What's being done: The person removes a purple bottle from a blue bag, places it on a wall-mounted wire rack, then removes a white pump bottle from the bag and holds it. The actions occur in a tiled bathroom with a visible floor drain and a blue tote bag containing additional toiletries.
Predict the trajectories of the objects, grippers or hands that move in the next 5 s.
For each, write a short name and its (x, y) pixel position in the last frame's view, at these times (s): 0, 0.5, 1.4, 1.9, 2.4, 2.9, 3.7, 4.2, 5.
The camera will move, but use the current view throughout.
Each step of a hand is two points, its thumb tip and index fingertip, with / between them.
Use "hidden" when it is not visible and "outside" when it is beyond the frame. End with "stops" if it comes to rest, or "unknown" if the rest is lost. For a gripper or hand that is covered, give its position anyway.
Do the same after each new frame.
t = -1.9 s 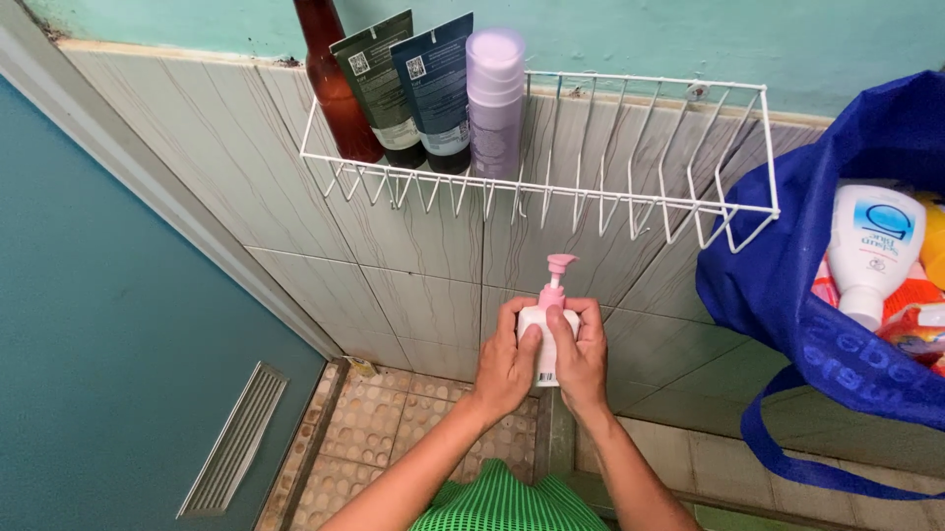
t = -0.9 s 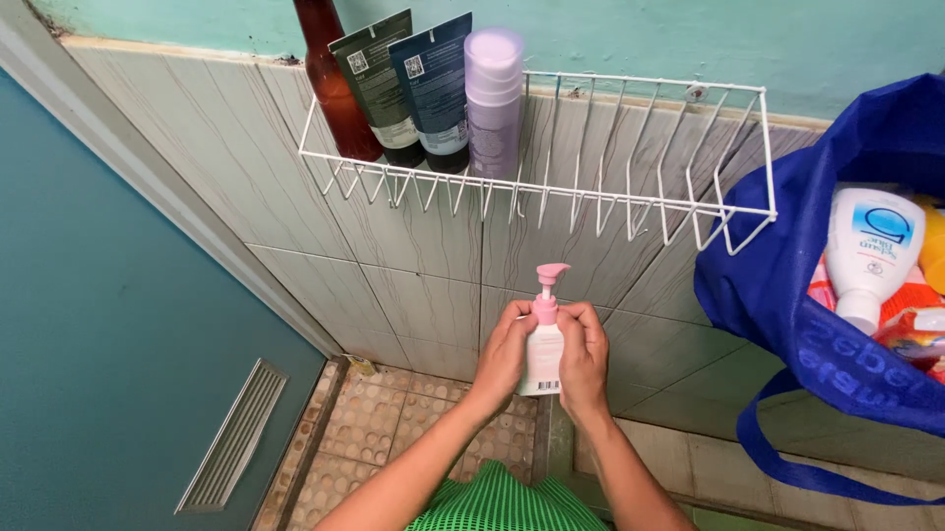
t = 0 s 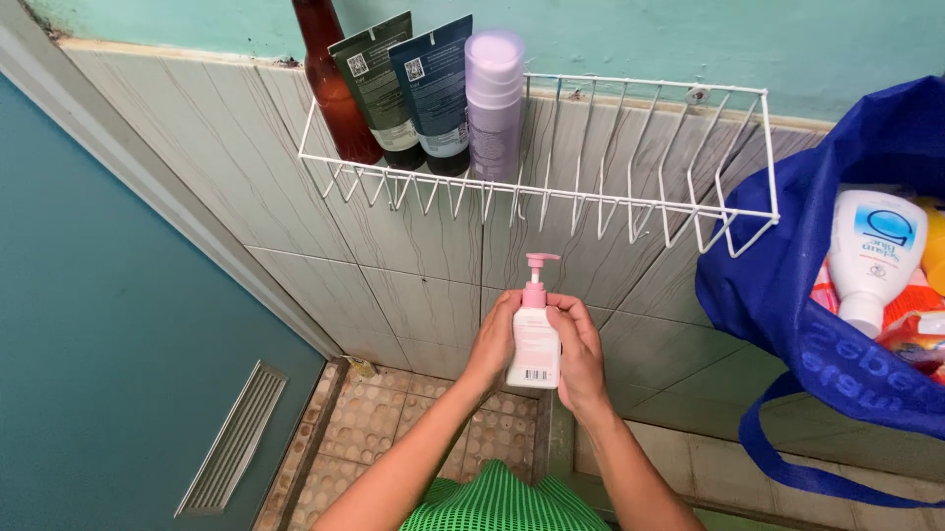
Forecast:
left hand: (512, 297)/(535, 298) (524, 310)/(540, 286) (519, 308)/(529, 296) (523, 309)/(532, 299) (521, 310)/(535, 318) (514, 307)/(530, 322) (511, 301)/(546, 303) (520, 308)/(529, 290) (534, 311)/(542, 316)
right hand: (552, 311)/(545, 301) (569, 305)/(569, 302) (573, 308)/(570, 304) (568, 308)/(563, 301) (557, 316)/(557, 309) (555, 321)/(552, 310) (573, 314)/(569, 305) (570, 304)/(570, 296) (565, 312)/(554, 311)

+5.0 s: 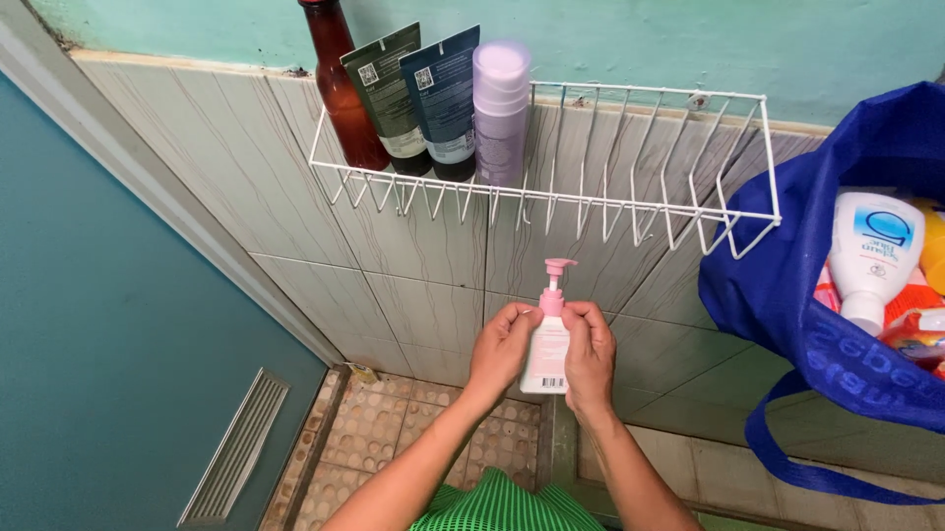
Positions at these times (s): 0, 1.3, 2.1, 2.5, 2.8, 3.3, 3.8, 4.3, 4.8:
left hand: (536, 313)/(543, 319) (525, 297)/(543, 303) (515, 293)/(548, 303) (520, 296)/(550, 303) (522, 301)/(549, 309) (528, 314)/(549, 338) (535, 323)/(546, 302) (525, 322)/(533, 300) (508, 314)/(545, 310)
right hand: (567, 314)/(555, 314) (577, 325)/(568, 300) (589, 316)/(571, 303) (584, 318)/(573, 302) (589, 316)/(579, 301) (602, 311)/(576, 308) (583, 321)/(562, 314) (565, 332)/(563, 304) (586, 328)/(563, 308)

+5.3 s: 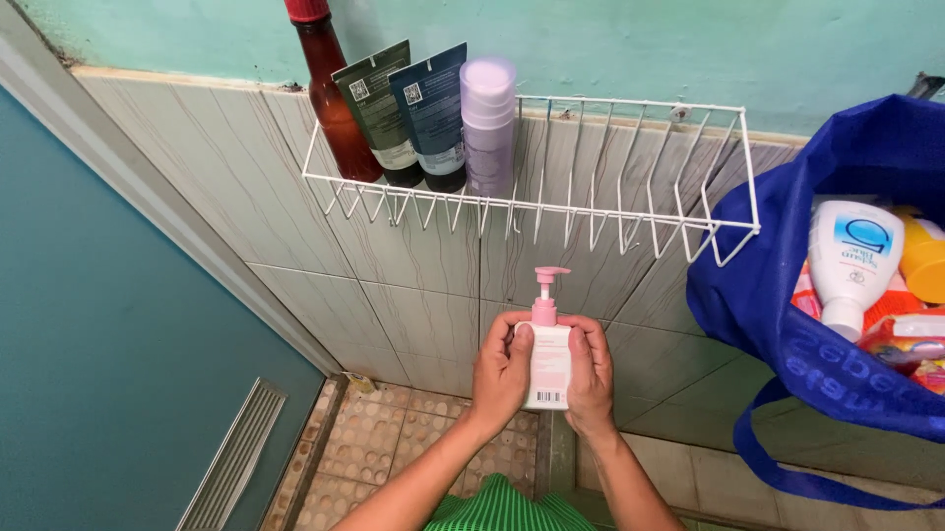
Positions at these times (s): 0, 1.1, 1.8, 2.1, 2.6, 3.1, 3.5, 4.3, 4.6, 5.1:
left hand: (525, 327)/(536, 316) (531, 338)/(534, 324) (534, 330)/(543, 321) (522, 323)/(538, 304) (538, 328)/(547, 313) (541, 329)/(552, 315) (517, 329)/(547, 333) (528, 331)/(537, 317) (518, 324)/(532, 332) (511, 318)/(535, 328)
right hand: (580, 329)/(561, 319) (563, 331)/(548, 330) (567, 335)/(557, 333) (561, 335)/(559, 330) (561, 341)/(559, 327) (571, 330)/(559, 334) (569, 330)/(546, 330) (573, 331)/(558, 330) (568, 346)/(552, 325) (576, 333)/(556, 325)

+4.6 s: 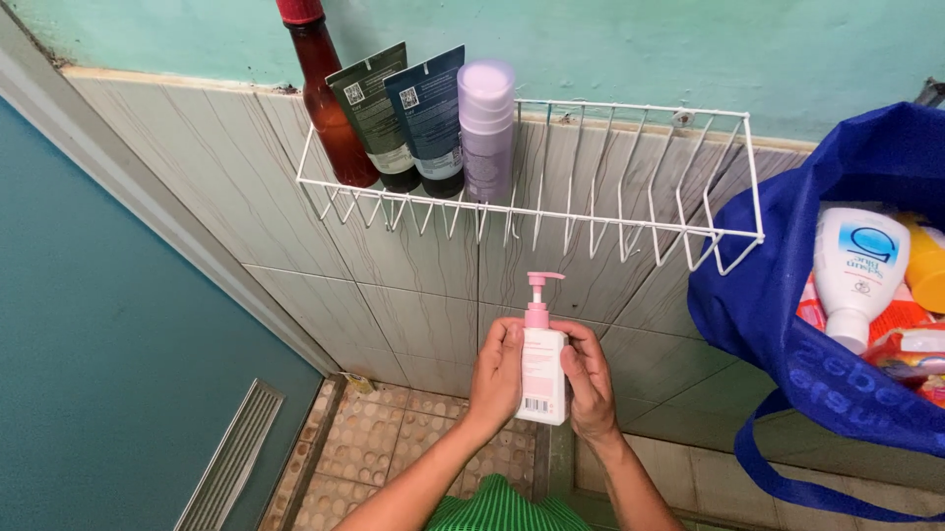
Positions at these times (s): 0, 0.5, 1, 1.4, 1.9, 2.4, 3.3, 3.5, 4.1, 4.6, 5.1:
white bottle with pink pump: (540, 360) (536, 360) (535, 360) (533, 355) (549, 349) (549, 348) (555, 354) (554, 354) (551, 343) stops
left hand: (517, 330)/(531, 337) (510, 323)/(534, 333) (514, 321)/(534, 340) (513, 322)/(528, 334) (521, 330)/(540, 311) (515, 330)/(539, 315) (541, 380)/(526, 312) (549, 389)/(529, 313) (549, 373)/(529, 308) (551, 366)/(534, 306) (548, 362)/(531, 306)
right hand: (567, 352)/(552, 330) (575, 338)/(555, 329) (559, 353)/(552, 336) (544, 367)/(547, 328) (580, 344)/(567, 325) (555, 365)/(564, 322) (583, 352)/(575, 328) (586, 349)/(575, 325) (588, 340)/(570, 314) (591, 336)/(573, 310) (560, 358)/(578, 307)

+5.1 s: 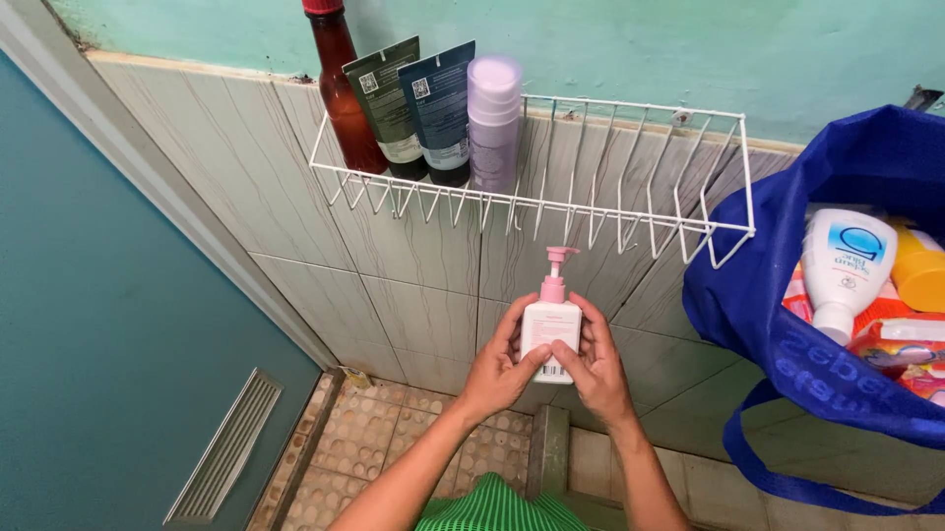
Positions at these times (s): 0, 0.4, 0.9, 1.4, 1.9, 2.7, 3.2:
white bottle with pink pump: (551, 329) (550, 335) (551, 337) (551, 338) (553, 345) (540, 359) (534, 360)
left hand: (545, 351)/(531, 296) (526, 324)/(535, 300) (518, 316)/(540, 304) (522, 317)/(536, 304) (556, 343)/(543, 312) (537, 336)/(536, 330) (538, 337)/(526, 330)
right hand: (557, 348)/(577, 300) (556, 352)/(572, 307) (579, 335)/(571, 310) (559, 344)/(569, 307) (592, 325)/(571, 319) (572, 321)/(548, 339) (566, 330)/(540, 336)

